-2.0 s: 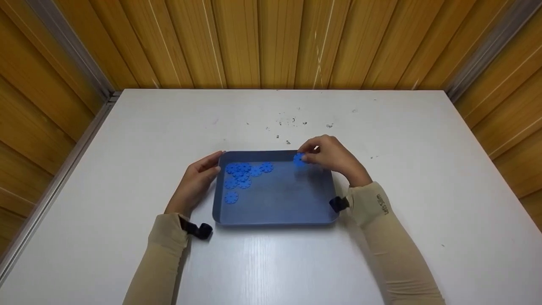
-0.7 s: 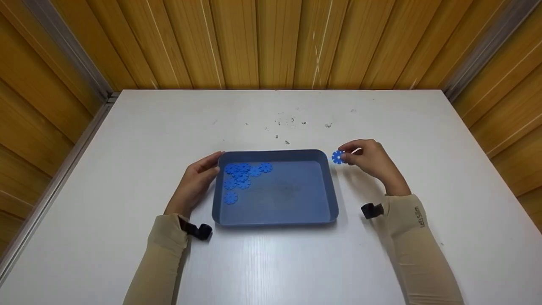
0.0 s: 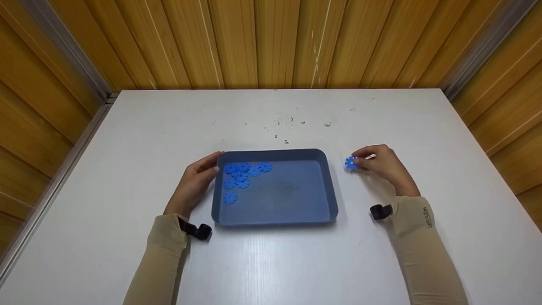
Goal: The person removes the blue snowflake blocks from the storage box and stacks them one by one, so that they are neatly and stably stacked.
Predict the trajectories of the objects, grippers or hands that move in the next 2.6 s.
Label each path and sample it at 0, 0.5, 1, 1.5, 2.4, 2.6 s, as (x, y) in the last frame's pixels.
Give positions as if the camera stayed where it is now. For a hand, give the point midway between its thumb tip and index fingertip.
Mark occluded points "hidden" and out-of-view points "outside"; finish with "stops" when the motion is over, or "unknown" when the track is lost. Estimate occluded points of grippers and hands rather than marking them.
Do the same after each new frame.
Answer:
right hand: (359, 162) (363, 165) (364, 165) (365, 165) (359, 154) (353, 150)

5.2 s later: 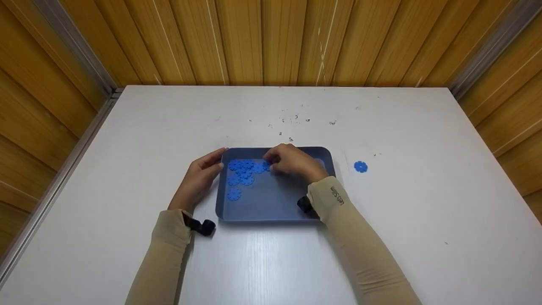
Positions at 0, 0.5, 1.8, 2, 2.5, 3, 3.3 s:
blue snowflake block: (268, 166) (269, 171) (279, 172) (282, 169) (297, 160) (312, 156) (323, 153)
right hand: (272, 167) (272, 175) (281, 169) (285, 167) (301, 159) (318, 154) (330, 151)

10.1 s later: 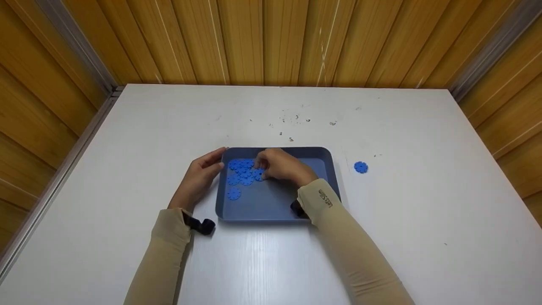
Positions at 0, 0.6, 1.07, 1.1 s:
blue snowflake block: (258, 175) (265, 175) (275, 172) (276, 172)
right hand: (264, 177) (269, 174) (279, 170) (280, 170)

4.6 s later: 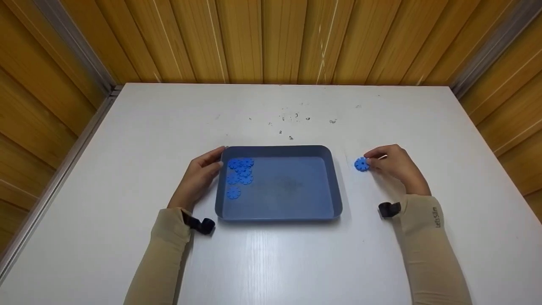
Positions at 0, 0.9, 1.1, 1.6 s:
right hand: (371, 163) (370, 158) (366, 154) (346, 148)

